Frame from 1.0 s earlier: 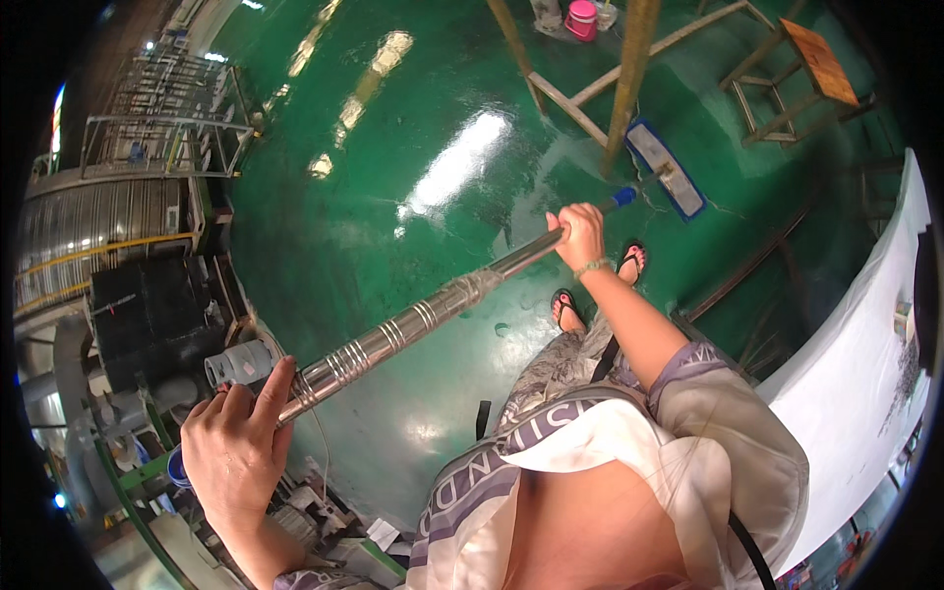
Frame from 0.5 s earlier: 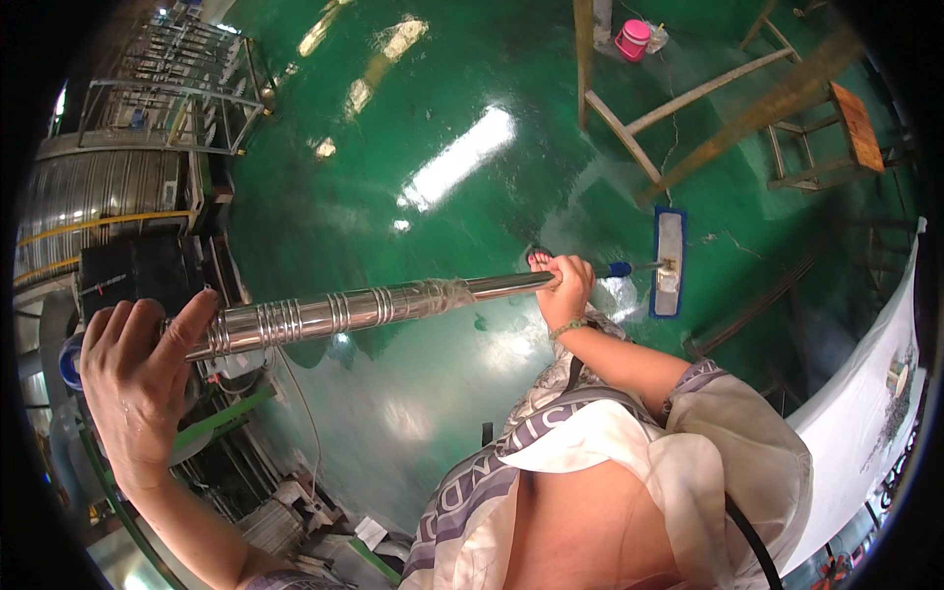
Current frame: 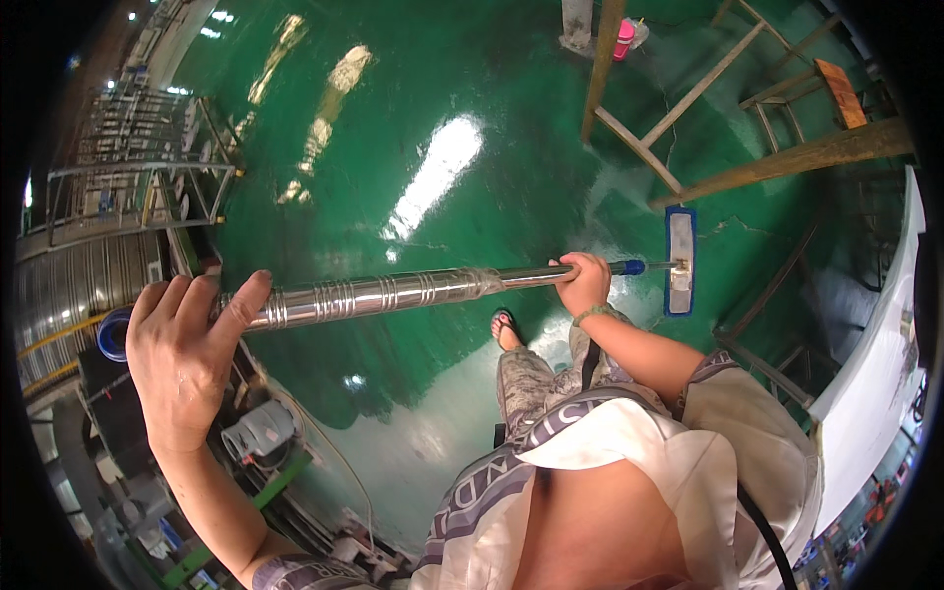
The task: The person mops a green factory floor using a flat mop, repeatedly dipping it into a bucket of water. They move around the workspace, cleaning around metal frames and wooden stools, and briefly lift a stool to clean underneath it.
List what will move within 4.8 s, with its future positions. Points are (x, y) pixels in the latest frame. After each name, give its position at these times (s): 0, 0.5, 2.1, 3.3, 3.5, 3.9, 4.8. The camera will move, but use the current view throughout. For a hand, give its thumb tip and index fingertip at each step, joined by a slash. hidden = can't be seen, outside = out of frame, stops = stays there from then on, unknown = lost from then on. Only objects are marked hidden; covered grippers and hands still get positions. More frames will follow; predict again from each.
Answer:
blue flat mop with steel handle: (516, 279) (372, 296) (320, 281) (645, 321) (692, 259) (877, 257) (869, 118)
left hand: (220, 326)/(255, 271) (102, 358)/(106, 322) (102, 430)/(85, 396) unknown
right hand: (553, 262)/(565, 260) (424, 260)/(441, 272) (357, 242)/(379, 237) (671, 327)/(683, 326) (711, 282)/(721, 280) (785, 252)/(789, 238) (806, 132)/(801, 119)

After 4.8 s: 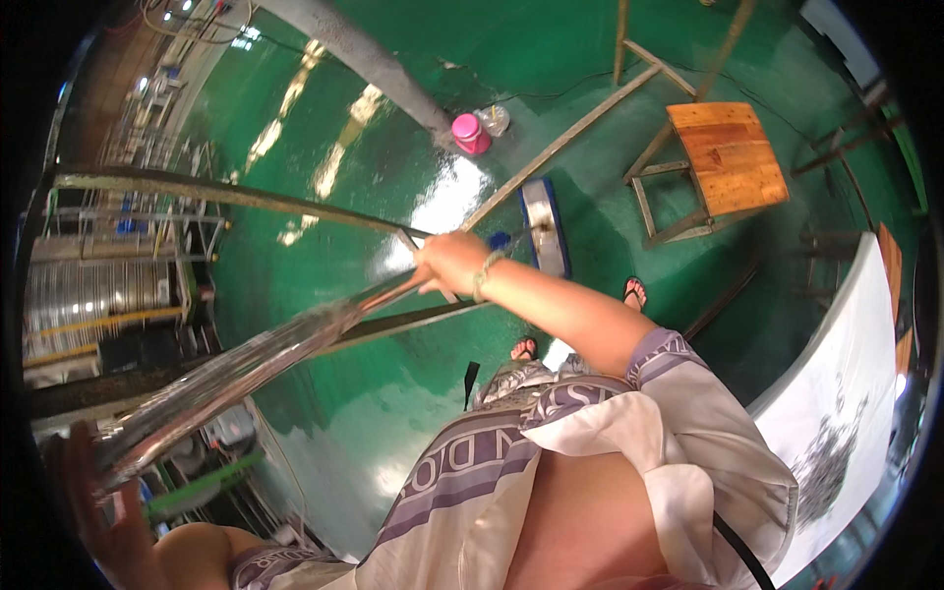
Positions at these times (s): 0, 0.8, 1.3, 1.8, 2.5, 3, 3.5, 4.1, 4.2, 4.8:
blue flat mop with steel handle: (383, 294) (541, 225) (468, 334) (370, 211) (588, 352) (586, 516) (582, 548) (751, 480) (779, 435) (828, 343)
wooden-top stool with metal legs: (715, 167) (715, 167) (715, 167) (715, 167) (700, 181) (677, 179) (554, 206) (465, 275) (465, 269) (463, 280)
left hand: (117, 469)/(80, 426) (488, 354)/(445, 344) (382, 534)/(335, 526) unknown
right hand: (424, 292)/(430, 273) (563, 198)/(558, 193) (484, 328)/(475, 305) (402, 247)/(422, 232) (676, 199)/(668, 179) (657, 199)/(652, 182) (512, 271)/(503, 247) (531, 291)/(501, 296) (560, 285)/(526, 299) (746, 362)/(734, 369)

